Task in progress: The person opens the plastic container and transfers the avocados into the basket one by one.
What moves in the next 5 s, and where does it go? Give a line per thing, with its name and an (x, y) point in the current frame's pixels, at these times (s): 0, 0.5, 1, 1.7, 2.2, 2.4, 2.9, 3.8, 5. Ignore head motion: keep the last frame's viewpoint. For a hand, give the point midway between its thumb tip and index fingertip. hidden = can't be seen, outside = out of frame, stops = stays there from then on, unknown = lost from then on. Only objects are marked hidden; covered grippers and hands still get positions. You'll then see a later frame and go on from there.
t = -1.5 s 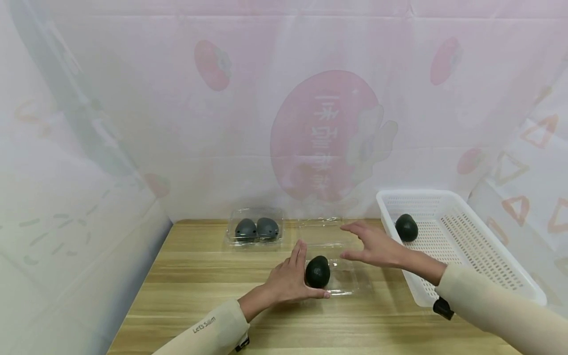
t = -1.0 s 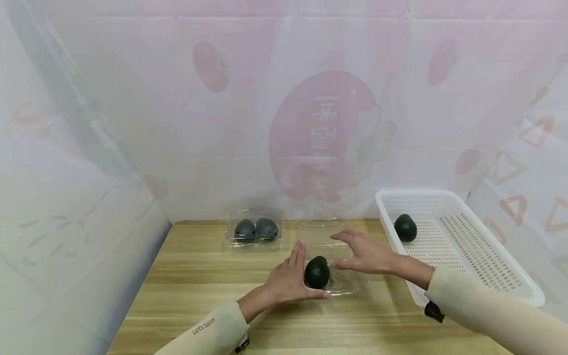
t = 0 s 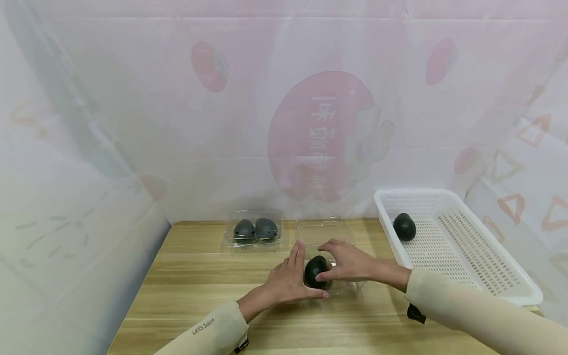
dark green avocado: (317, 272) (317, 272) (320, 271) (331, 271) (330, 272) (331, 273) (332, 274) (335, 274) (337, 252)
right hand: (309, 263) (305, 266) (307, 268) (320, 271) (319, 273) (320, 274) (323, 277) (323, 277) (321, 257)

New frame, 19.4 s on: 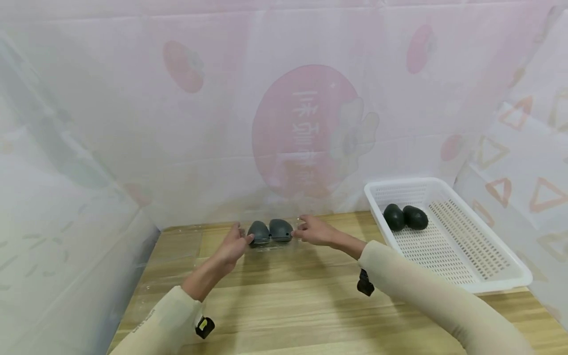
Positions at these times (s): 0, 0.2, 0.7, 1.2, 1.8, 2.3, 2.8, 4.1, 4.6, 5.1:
clear plastic container with two avocados: (270, 232) (278, 235) (296, 242) (302, 250) stops
left hand: (238, 229) (245, 231) (262, 241) (269, 249) (269, 254) (282, 245) (310, 258) (328, 271) stops
right hand: (288, 223) (296, 226) (314, 235) (323, 243) (323, 247) (326, 261) (330, 275) stops

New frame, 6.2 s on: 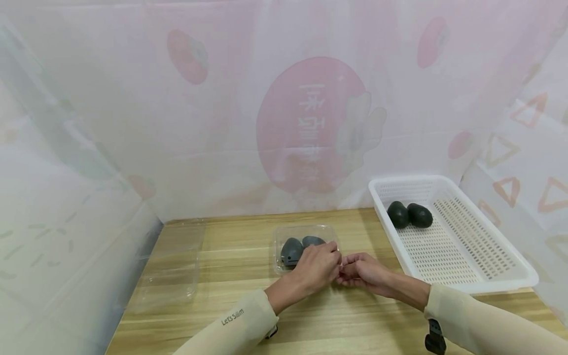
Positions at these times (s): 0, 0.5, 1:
left hand: (330, 263) (330, 264) (317, 253)

